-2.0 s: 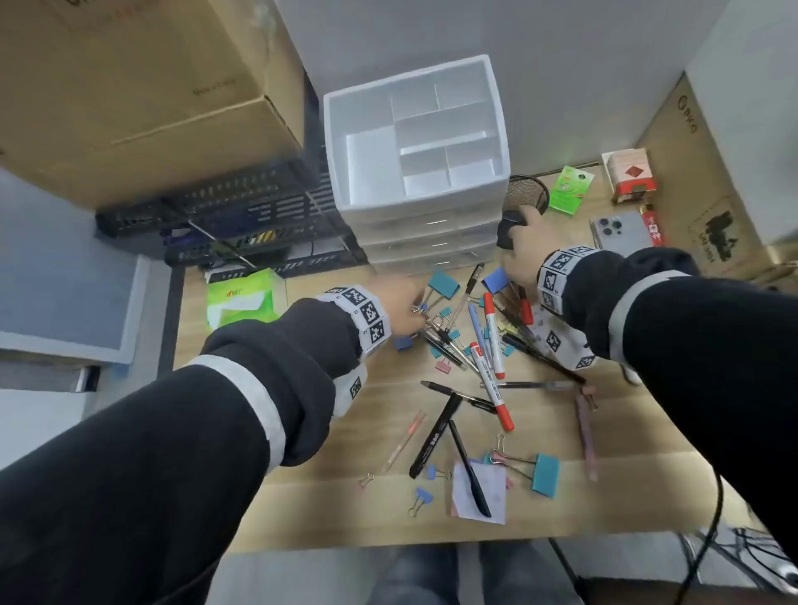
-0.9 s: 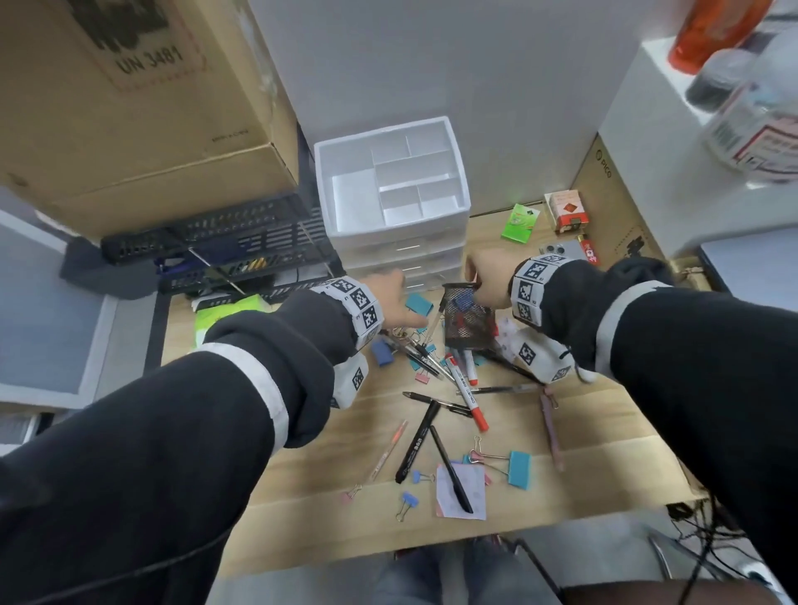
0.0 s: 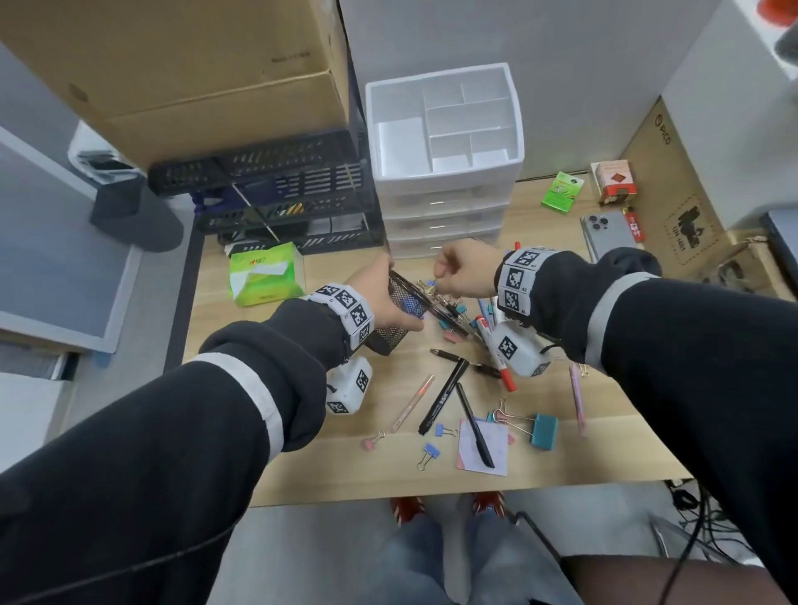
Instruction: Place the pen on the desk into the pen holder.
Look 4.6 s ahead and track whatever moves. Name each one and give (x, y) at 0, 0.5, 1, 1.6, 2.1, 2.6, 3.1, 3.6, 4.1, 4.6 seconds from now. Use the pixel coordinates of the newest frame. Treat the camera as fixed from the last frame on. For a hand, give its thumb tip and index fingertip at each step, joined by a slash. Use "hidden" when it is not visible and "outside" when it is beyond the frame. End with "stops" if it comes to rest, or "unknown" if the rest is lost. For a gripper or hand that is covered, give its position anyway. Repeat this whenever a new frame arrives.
black mesh pen holder: (398, 312) (374, 351) (378, 353) (368, 363) (358, 367) (360, 374) (387, 345) (388, 365) (403, 343) (415, 349)
bunch of black pens and red marker: (454, 397) (454, 397) (442, 352) (428, 397) (407, 389) (406, 388) (451, 376) (451, 379) (467, 281) (453, 293)
left hand: (427, 327)/(391, 264) (398, 367)/(367, 300) (400, 369)/(369, 302) (389, 378)/(357, 313) (381, 382)/(348, 319) (382, 391)/(350, 329) (408, 364)/(381, 295) (406, 389)/(383, 327) (417, 370)/(400, 312) (437, 370)/(425, 311)
right hand: (439, 286)/(439, 279) (487, 346)/(490, 330) (449, 370)/(443, 363) (450, 404)/(430, 394) (415, 390)/(403, 381) (419, 394)/(415, 387) (456, 397)/(470, 382) (451, 393)/(468, 390) (457, 264)/(462, 279) (443, 270)/(451, 283)

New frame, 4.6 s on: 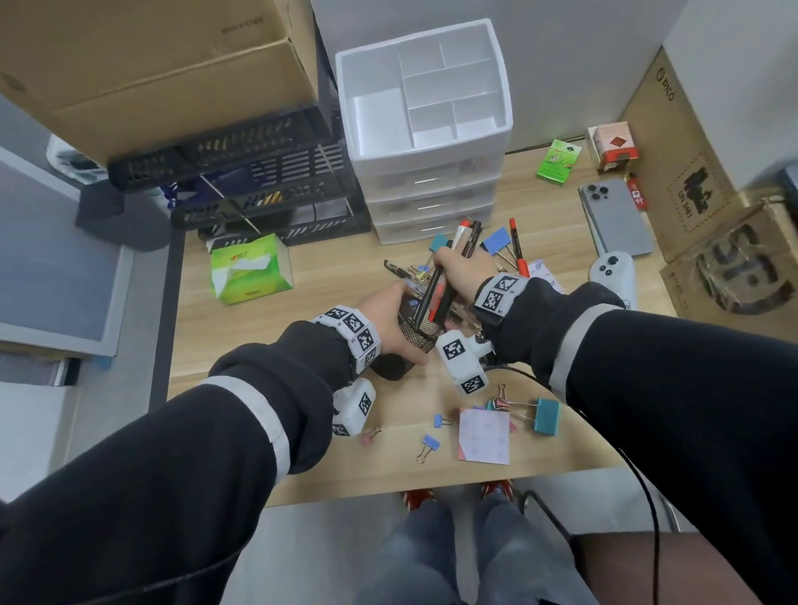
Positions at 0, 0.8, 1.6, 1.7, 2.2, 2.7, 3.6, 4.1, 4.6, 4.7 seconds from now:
black mesh pen holder: (407, 339) (408, 326) (388, 325) (386, 326) (368, 323) (360, 320) (361, 299) (361, 299) (369, 306) (368, 308)
bunch of black pens and red marker: (445, 277) (430, 300) (407, 303) (403, 304) (385, 301) (374, 298) (375, 277) (373, 275) (383, 282) (382, 284)
bunch of clear and black pens: (403, 274) (403, 274) (403, 274) (403, 274) (403, 281) (383, 260) (390, 248) (412, 234) (428, 249) (428, 260)
left hand: (431, 360)/(416, 298) (426, 351)/(413, 291) (402, 352)/(389, 294) (399, 353)/(385, 296) (382, 348)/(364, 291) (373, 343)/(354, 290) (374, 322)/(354, 272) (376, 320)/(355, 270) (384, 328)/(363, 277) (384, 330)/(363, 279)
right hand: (431, 254)/(441, 267) (421, 275)/(430, 286) (465, 349)/(462, 343) (464, 351)/(462, 347) (442, 313)/(446, 317) (429, 298)/(427, 295) (430, 292)/(431, 287) (436, 273)/(441, 275) (456, 286)/(462, 284) (457, 297)/(465, 291)

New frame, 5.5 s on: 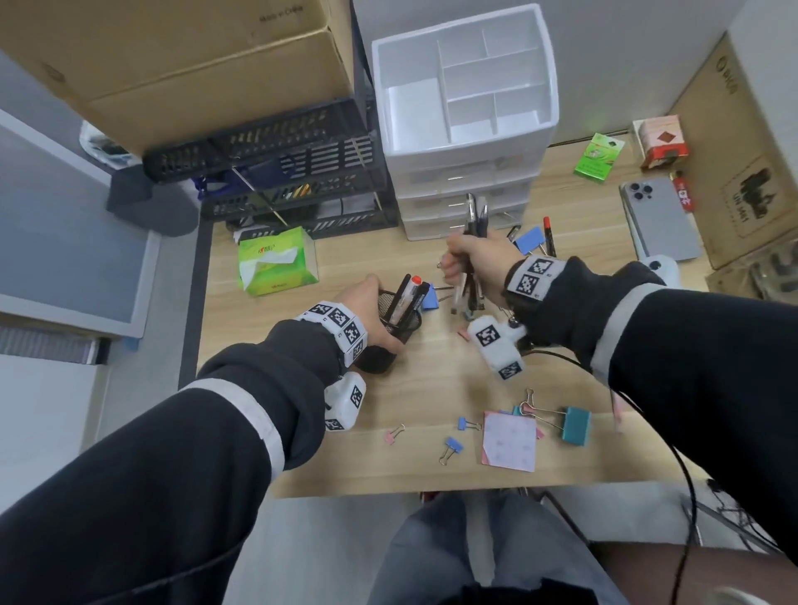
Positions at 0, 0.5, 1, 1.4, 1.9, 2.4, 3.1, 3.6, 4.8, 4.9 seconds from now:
black mesh pen holder: (390, 329) (416, 337) (415, 329) (412, 320) (401, 324) (410, 330) (420, 323) stops
bunch of black pens and red marker: (408, 301) hidden hidden hidden (410, 284) (419, 292) (428, 288) (435, 290) (431, 294) (429, 294)
bunch of clear and black pens: (473, 254) (453, 264) (438, 290) (431, 296) (422, 297) (432, 306) (441, 298) (448, 300) (444, 301) (441, 301)
bunch of red marker, blue and black pens: (520, 274) (520, 274) (520, 274) (520, 274) (520, 274) (520, 274) (520, 274) (520, 274) (499, 254) (498, 254)
left hand: (408, 353)/(381, 297) (438, 350)/(416, 298) (437, 348)/(409, 290) (429, 342)/(406, 285) (415, 344)/(395, 287) (425, 350)/(404, 296) (433, 344)/(413, 289) (435, 348)/(419, 292) stops
right hand: (449, 248)/(446, 248) (418, 235)/(424, 252) (447, 229)/(418, 269) (440, 267)/(420, 264) (560, 269)/(552, 273) (559, 308)/(553, 301) (544, 280)/(548, 282) (517, 293)/(527, 281) (484, 261)/(504, 267) (479, 259)/(500, 271)

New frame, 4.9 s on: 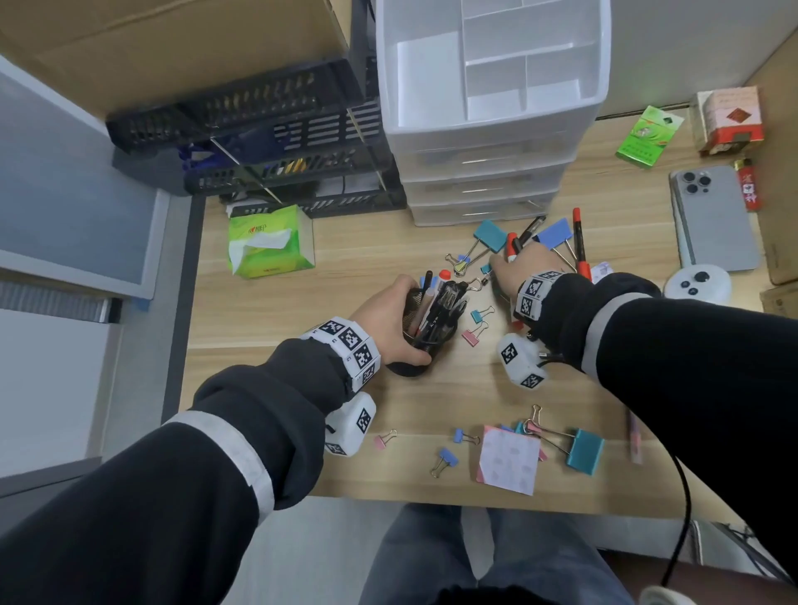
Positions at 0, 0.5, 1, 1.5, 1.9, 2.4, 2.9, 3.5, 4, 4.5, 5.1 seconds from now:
black mesh pen holder: (423, 332) (425, 332) (432, 328) (428, 335) (430, 346) (435, 355) (432, 353) (416, 335) (429, 322) (437, 320) (441, 317)
bunch of clear and black pens: (443, 309) (448, 311) (455, 307) (455, 313) (455, 318) hidden hidden (433, 306) (442, 294) (447, 293) (454, 292)
bunch of red marker, blue and black pens: (514, 256) (523, 265) (561, 327) (458, 420) (488, 379) (461, 406) (441, 441) (416, 350) (438, 312) (442, 299) (450, 299)
bunch of red, black and pink pens: (580, 243) (580, 243) (580, 243) (580, 243) (580, 243) (580, 243) (580, 243) (580, 243) (579, 242) (587, 229) (590, 235)
left hand: (431, 361)/(417, 294) (435, 363)/(421, 295) (442, 360)/(427, 285) (433, 371)/(424, 293) (443, 377)/(423, 306) (453, 377)/(427, 309) (444, 383)/(428, 314) (433, 365)/(408, 301) (443, 353)/(419, 288) (449, 349)/(425, 287) (450, 351)/(432, 284)
right hand: (493, 255)/(516, 269) (511, 256)/(519, 275) (503, 277)/(513, 278) (453, 342)/(481, 323) (459, 253)/(473, 270) (437, 244)/(439, 280) (436, 303)/(433, 283) (587, 306)/(582, 299) (565, 310)/(574, 296) (596, 240)/(595, 242) (582, 248)/(584, 267)

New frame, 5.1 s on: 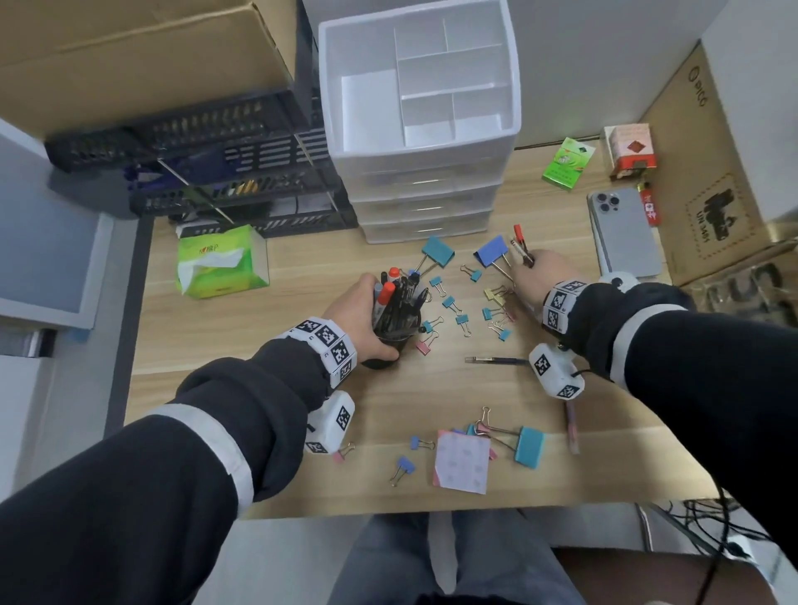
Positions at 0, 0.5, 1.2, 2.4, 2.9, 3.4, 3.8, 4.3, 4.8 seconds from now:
black mesh pen holder: (393, 327) (387, 338) (400, 343) (382, 363) (388, 360) (387, 359) (389, 355) (418, 350) (527, 223)
bunch of clear and black pens: (404, 303) (399, 315) (416, 321) hidden hidden hidden hidden hidden hidden
bunch of red marker, blue and black pens: (384, 301) (378, 310) (396, 314) hidden hidden (374, 322) (378, 316) (410, 312) (533, 173)
bunch of red, black and pink pens: (522, 248) (486, 357) (572, 366) (413, 296) (401, 304) (398, 325) (410, 323) (440, 318) (566, 173)
left hand: (402, 359)/(384, 297) (398, 368)/(375, 311) (413, 377)/(393, 316) (404, 398)/(384, 331) (403, 387)/(386, 315) (401, 385)/(383, 314) (404, 380)/(388, 305) (432, 387)/(429, 308) (398, 264)/(385, 229)
right hand: (517, 260)/(520, 277) (505, 368)/(505, 364) (566, 376)/(577, 382) (410, 276)/(402, 278) (384, 284)/(390, 287) (407, 278)/(403, 267) (445, 379)/(443, 340) (419, 377)/(414, 340) (514, 236)/(535, 196)

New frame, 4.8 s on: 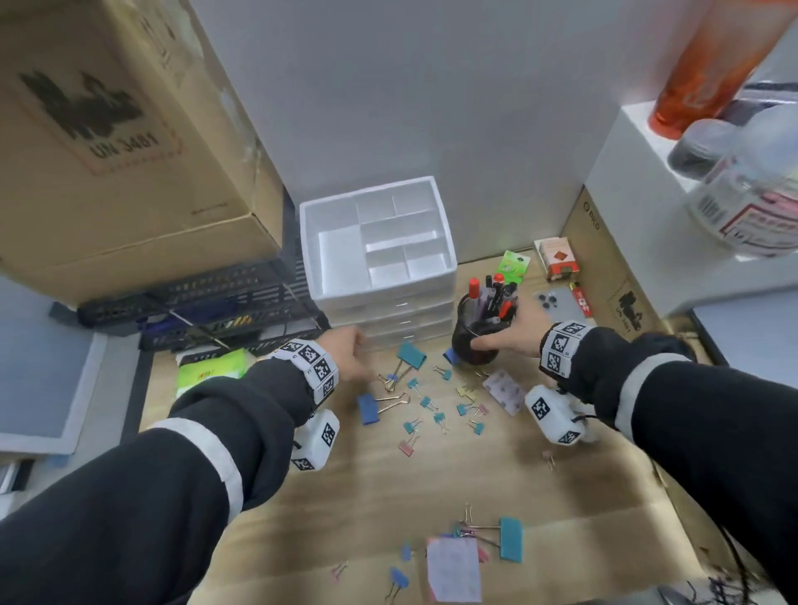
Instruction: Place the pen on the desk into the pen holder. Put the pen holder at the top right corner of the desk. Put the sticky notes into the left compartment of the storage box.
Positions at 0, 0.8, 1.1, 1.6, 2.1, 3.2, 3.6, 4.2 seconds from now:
black mesh pen holder: (479, 331) (473, 270) (474, 270) (471, 281) stops
bunch of red, black and pink pens: (496, 297) (475, 248) stops
pale pink sticky note pad: (454, 569) (454, 569) (454, 569) (454, 569) (454, 569) (454, 569) (452, 536) (439, 504)
white patterned sticky note pad: (505, 390) (505, 390) (505, 390) (505, 390) (495, 396) (516, 441) (517, 438) (486, 436)
left hand: (374, 376)/(361, 345) (355, 354)/(361, 351) (355, 353)/(360, 350) (351, 385)/(345, 380) (354, 462)/(348, 444) (430, 528)/(423, 502) (437, 555)/(438, 504) (422, 495)/(424, 483)
right hand: (466, 347)/(480, 311) (452, 281)/(478, 256) (450, 284)/(483, 255) (493, 372)/(506, 357) (492, 398)/(511, 405) (509, 443)/(523, 443) (511, 439)/(523, 439) (488, 428)/(491, 427)

